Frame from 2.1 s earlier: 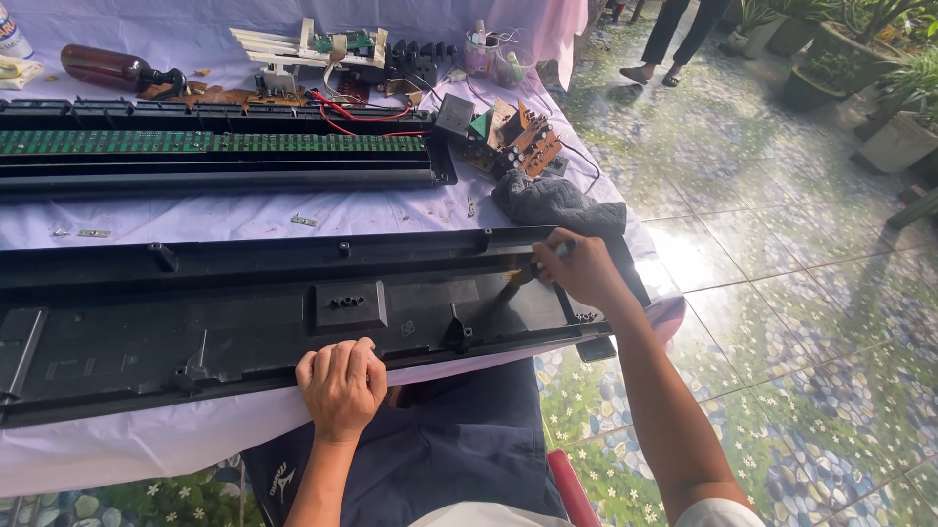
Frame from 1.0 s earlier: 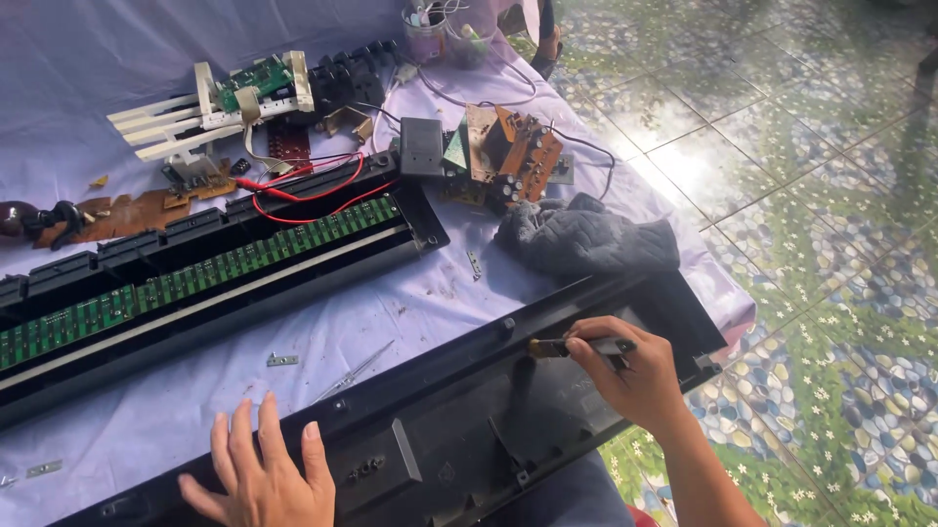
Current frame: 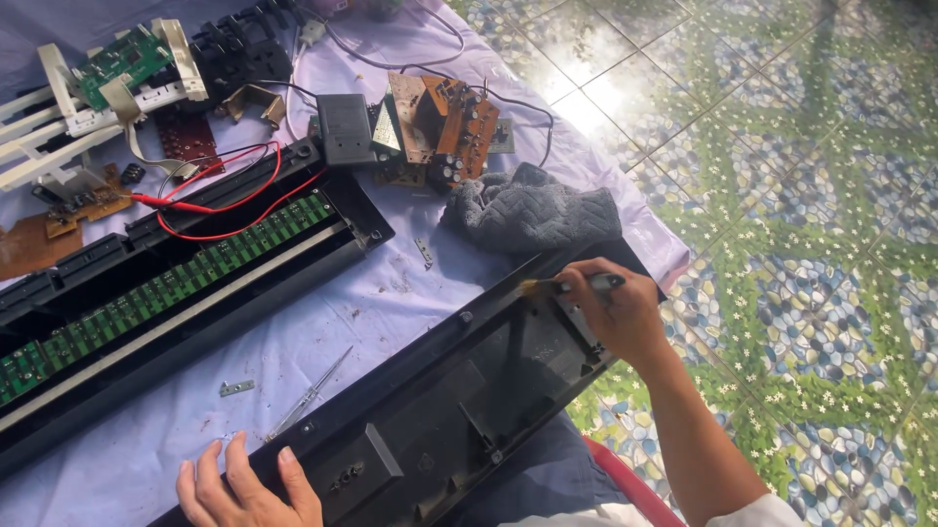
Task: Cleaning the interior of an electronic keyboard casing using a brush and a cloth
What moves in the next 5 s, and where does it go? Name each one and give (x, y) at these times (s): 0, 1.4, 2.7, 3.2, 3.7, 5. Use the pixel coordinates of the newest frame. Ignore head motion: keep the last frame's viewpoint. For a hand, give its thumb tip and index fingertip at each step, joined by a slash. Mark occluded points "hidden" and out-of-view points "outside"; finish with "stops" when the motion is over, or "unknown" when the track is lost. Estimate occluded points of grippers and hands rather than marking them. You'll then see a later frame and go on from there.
small paintbrush: (563, 285) (591, 323) (643, 256) (627, 266) (635, 264) (623, 267)
right hand: (569, 277)/(562, 279) (582, 301)/(589, 312) (617, 248)/(614, 256) (625, 253)/(619, 260) (639, 248)/(624, 260) (624, 258)/(612, 266)

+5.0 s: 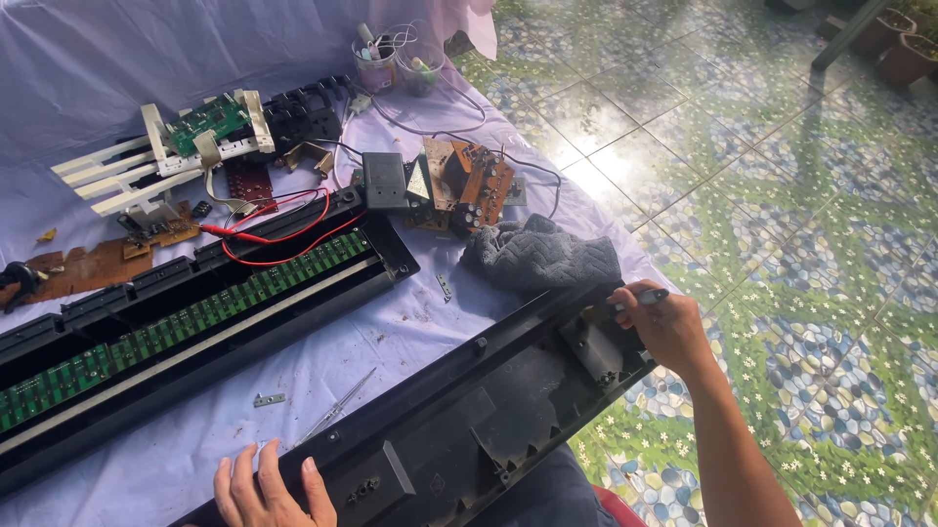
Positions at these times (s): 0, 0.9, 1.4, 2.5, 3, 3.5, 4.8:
small paintbrush: (623, 305) (621, 304) (638, 295) (624, 304) (626, 304) (623, 298) (486, 389)
right hand: (624, 295)/(614, 304) (613, 296)/(606, 303) (629, 284)/(617, 293) (615, 297)/(603, 310) (620, 294)/(608, 305) (614, 288)/(606, 298) (473, 385)/(476, 386)

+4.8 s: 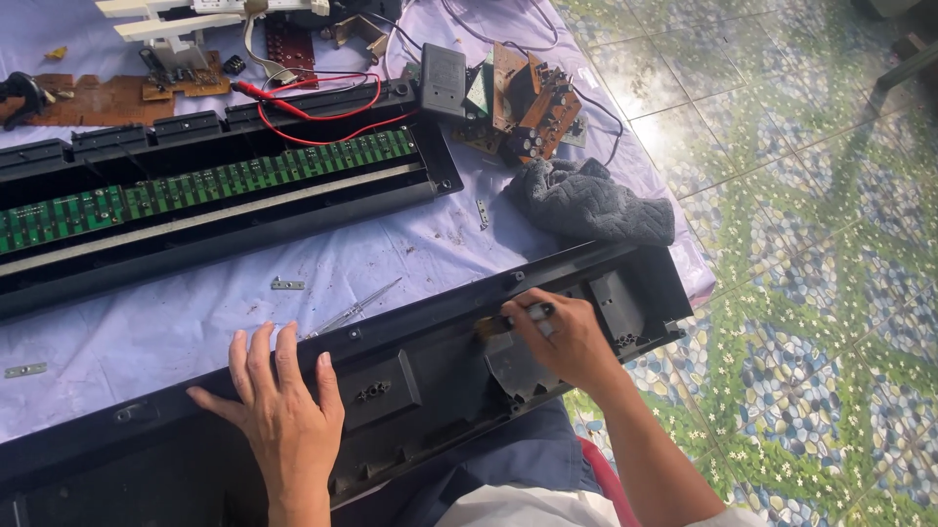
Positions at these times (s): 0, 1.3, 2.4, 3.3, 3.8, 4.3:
small paintbrush: (513, 318) (620, 306) (416, 255) stops
grey cloth: (589, 205) (589, 205) (589, 205) (438, 277) (116, 455) outside
left hand: (323, 354)/(293, 328) (326, 360)/(298, 332) (331, 405)/(282, 358) outside outside outside
right hand: (508, 309)/(510, 312) (624, 288)/(613, 303) (453, 222)/(462, 200) (480, 273)/(485, 250) outside outside

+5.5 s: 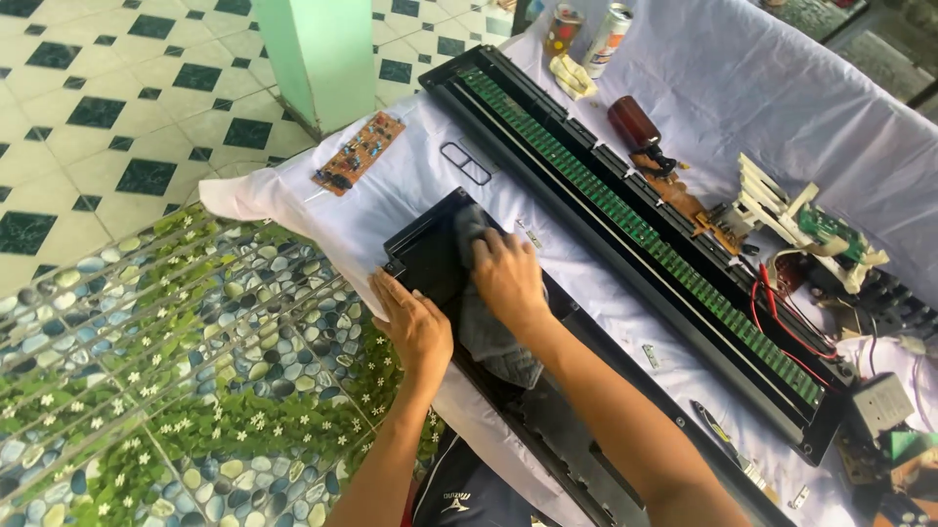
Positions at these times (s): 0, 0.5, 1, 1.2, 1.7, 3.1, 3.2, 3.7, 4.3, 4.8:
grey cloth: (488, 315) (474, 299) (518, 338) (490, 318) (502, 336) (506, 368) (504, 363) (489, 347) (496, 361) (495, 345)
left hand: (416, 295)/(381, 272) (416, 295)/(380, 270) (416, 294)/(381, 271) (417, 295)/(382, 272) (416, 295)/(383, 272) (411, 293)/(380, 272) (396, 289)/(379, 274) (399, 223)/(398, 241) (390, 225)/(396, 250) (386, 224)/(388, 250)
right hand: (480, 269)/(478, 247) (460, 249)/(459, 219) (526, 325)/(526, 289) (480, 277)/(475, 238) (499, 325)/(490, 285) (465, 346)/(455, 325) (471, 335)/(462, 314) (443, 308)/(431, 295) (465, 335)/(453, 313) (480, 301)/(478, 286)

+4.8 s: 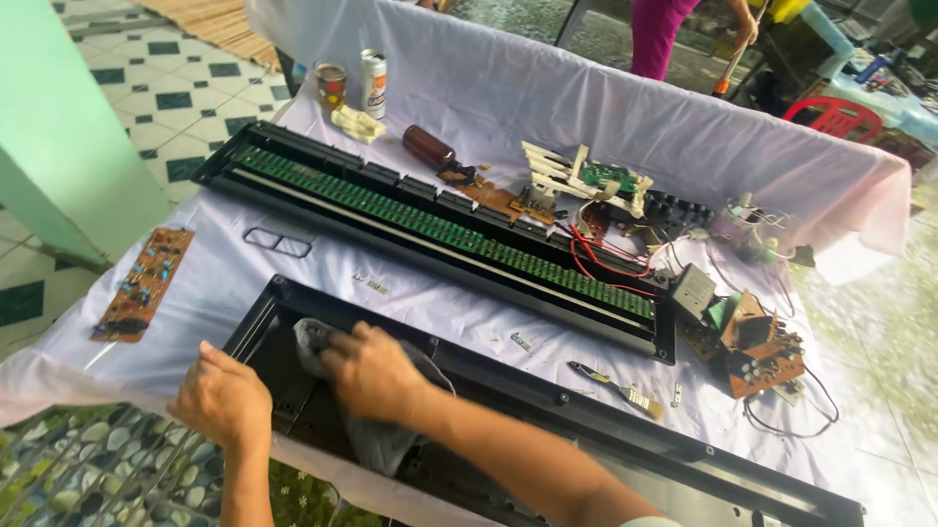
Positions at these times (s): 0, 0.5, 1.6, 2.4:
grey cloth: (374, 410) (392, 428) (483, 453) (551, 492)
right hand: (337, 376)/(330, 361) (359, 418)/(343, 399) (471, 434)/(457, 411) (554, 479)/(543, 447)

